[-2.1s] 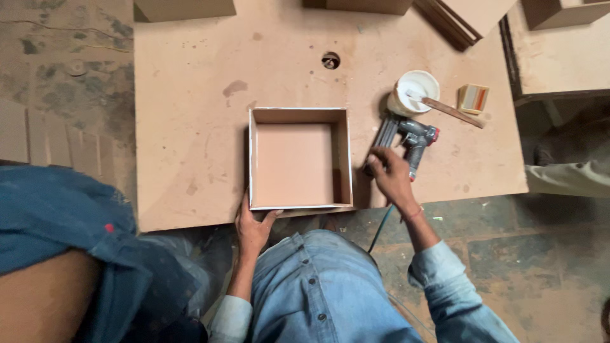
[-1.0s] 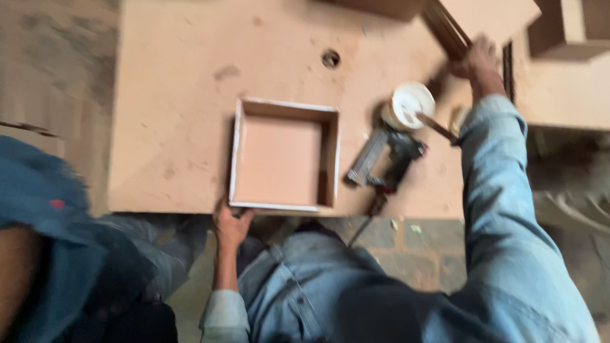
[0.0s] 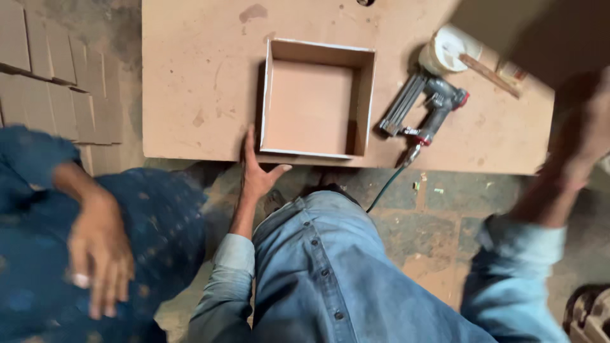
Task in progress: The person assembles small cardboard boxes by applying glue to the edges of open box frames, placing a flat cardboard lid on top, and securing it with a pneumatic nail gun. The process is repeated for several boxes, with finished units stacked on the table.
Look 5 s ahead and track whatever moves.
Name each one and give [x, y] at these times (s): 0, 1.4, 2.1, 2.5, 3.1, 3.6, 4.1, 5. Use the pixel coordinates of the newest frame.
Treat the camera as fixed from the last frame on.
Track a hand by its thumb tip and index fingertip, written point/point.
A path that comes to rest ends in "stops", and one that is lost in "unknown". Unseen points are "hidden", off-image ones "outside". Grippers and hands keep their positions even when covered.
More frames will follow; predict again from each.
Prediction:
flat square cardboard lid: [537, 30] [309, 105] [308, 102] [312, 102] [321, 103] [313, 94] [307, 91] [299, 91]
gray and red pneumatic nail gun: [426, 109] [426, 109] [426, 109] [426, 109] [425, 116] [422, 150] [367, 174] [317, 167]
left hand: [290, 165]/[250, 127] [281, 151]/[259, 115] [266, 145]/[260, 125] [266, 146]/[260, 125] [270, 151]/[263, 133] [272, 145]/[267, 125] stops
right hand: [583, 108]/outside [358, 135]/[375, 117] [355, 160]/[360, 150] [354, 162]/[360, 153] [423, 122]/[445, 121] [422, 148]/[423, 159] [369, 188]/[378, 196] [330, 185]/[340, 188]

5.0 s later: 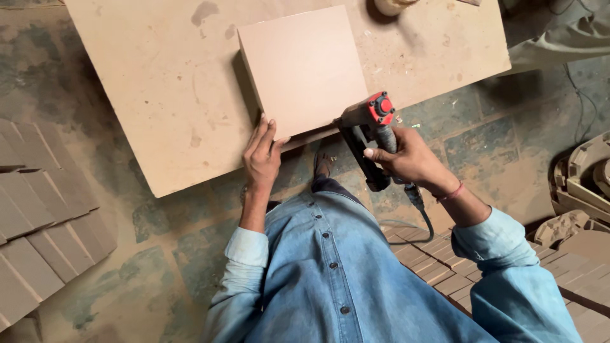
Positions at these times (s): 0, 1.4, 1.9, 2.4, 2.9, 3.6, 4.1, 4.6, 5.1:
square cardboard box: [301, 76] [305, 75] [290, 69] [278, 47] [291, 73] [286, 85] [286, 79] [286, 71] [283, 70]
flat square cardboard lid: [304, 71] [308, 71] [291, 62] [278, 41] [292, 68] [286, 81] [287, 76] [287, 67] [284, 66]
gray and red pneumatic nail gun: [373, 136] [318, 148] [376, 136] [435, 131] [441, 115] [418, 116] [413, 116] [398, 121] [388, 119]
left hand: [282, 137]/[273, 121] [276, 137]/[279, 119] [218, 113]/[229, 89] [287, 15]/outside [341, 120]/[354, 83] [336, 131]/[346, 104] [338, 126]/[346, 100] [345, 115]/[349, 91] [342, 113]/[346, 89]
right hand: [367, 152]/[374, 150] [322, 162]/[335, 158] [365, 147]/[378, 151] [415, 144]/[420, 143] [421, 128]/[429, 133] [401, 128]/[409, 129] [397, 127]/[404, 132] [389, 135]/[396, 136] [381, 135]/[392, 135]

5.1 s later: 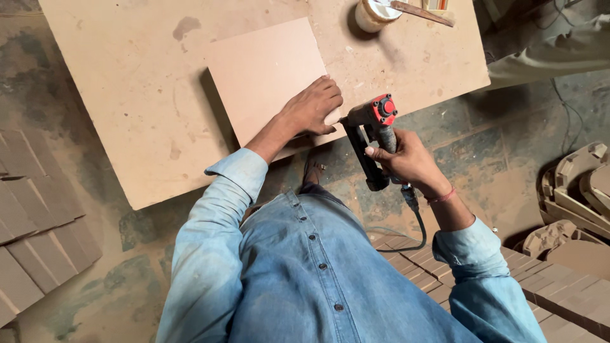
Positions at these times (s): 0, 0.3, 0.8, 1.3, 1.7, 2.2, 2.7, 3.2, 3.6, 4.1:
square cardboard box: [273, 88] [275, 89] [277, 87] [280, 90] [283, 85] [280, 80] [259, 79] [268, 95] stops
flat square cardboard lid: [274, 84] [276, 85] [279, 83] [283, 85] [286, 80] [282, 76] [258, 75] [269, 92] stops
gray and red pneumatic nail gun: [373, 137] [373, 138] [354, 144] [341, 150] [317, 151] [333, 149] [392, 148] [381, 111] stops
left hand: [331, 129]/[335, 106] [331, 128]/[336, 106] [281, 147]/[258, 112] [276, 150]/[259, 122] [271, 147]/[262, 126] [244, 131]/[239, 122] [267, 48]/[237, 7] [323, 121]/[318, 89] [322, 121]/[318, 88] [321, 122]/[319, 98]
right hand: [368, 152]/[379, 152] [365, 151]/[376, 150] [348, 158]/[358, 156] [337, 164]/[345, 159] [313, 168]/[323, 161] [330, 162]/[339, 161] [386, 157]/[393, 160] [378, 126]/[381, 121] [371, 125]/[378, 120] [371, 126]/[381, 120]

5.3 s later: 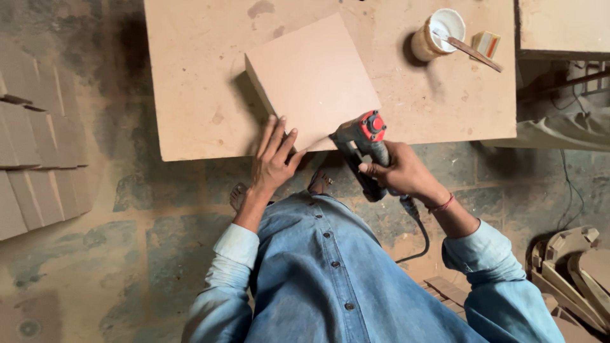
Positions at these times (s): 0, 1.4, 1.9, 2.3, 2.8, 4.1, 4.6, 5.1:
square cardboard box: [312, 86] [314, 89] [316, 92] [317, 94] [317, 94] [342, 94] [345, 95] [349, 100]
flat square cardboard lid: [315, 82] [316, 86] [321, 88] [322, 89] [320, 89] [343, 91] [345, 91] [351, 96]
gray and red pneumatic nail gun: [362, 152] [373, 175] [402, 176] [393, 165] [386, 163] [342, 152] [344, 155] [397, 149]
left hand: [302, 150]/[295, 130] [270, 120]/[277, 67] [339, 152]/[332, 121] [344, 143]/[341, 123] [343, 140]/[343, 123] [301, 134]/[307, 118] stops
right hand: [362, 167]/[367, 160] [368, 190]/[376, 183] [391, 184]/[400, 190] [383, 176]/[393, 179] [379, 174]/[388, 176] [338, 168]/[345, 162] [340, 172]/[350, 167] [393, 159]/[398, 163]

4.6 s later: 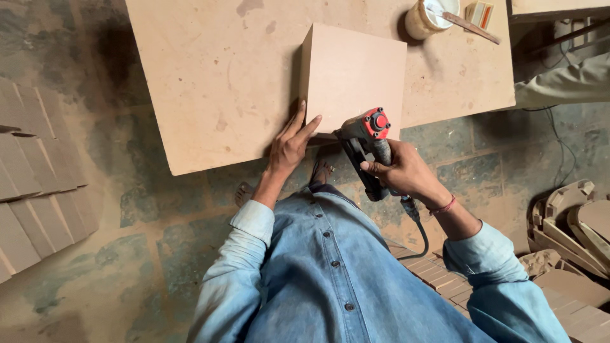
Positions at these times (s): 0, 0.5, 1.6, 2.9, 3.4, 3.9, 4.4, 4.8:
square cardboard box: [354, 84] [359, 88] [326, 129] outside outside stops
flat square cardboard lid: [356, 81] [363, 86] [331, 125] outside outside stops
gray and red pneumatic nail gun: [365, 149] [419, 136] [446, 82] stops
left hand: [310, 130]/[320, 115] [310, 133]/[319, 116] [290, 143]/[279, 137] outside outside [317, 43]/[311, 43] [347, 61]/[339, 63] [351, 78]/[345, 78]
right hand: [362, 166]/[370, 159] [414, 146]/[419, 150] [378, 104]/[353, 107] outside outside outside outside outside

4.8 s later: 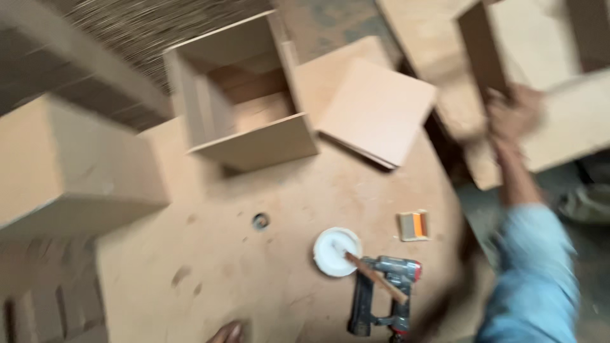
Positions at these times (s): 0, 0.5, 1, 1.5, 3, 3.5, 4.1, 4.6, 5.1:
open square cardboard frame: [539, 46] [230, 304] [204, 337] [207, 333] [197, 340] [207, 342] [197, 342] [196, 332] [202, 333]
wooden glue spreader stick: [373, 274] [373, 274] [334, 261] [341, 274] [262, 290] outside outside outside outside
left hand: [255, 324]/[255, 320] outside/[195, 314] outside/[170, 335] outside/[171, 337] outside outside outside outside/[202, 342] outside
right hand: [493, 99]/[506, 95] [333, 339]/[310, 335] [346, 276]/[347, 267] [346, 283]/[347, 284] [297, 294]/[268, 290] outside outside outside outside

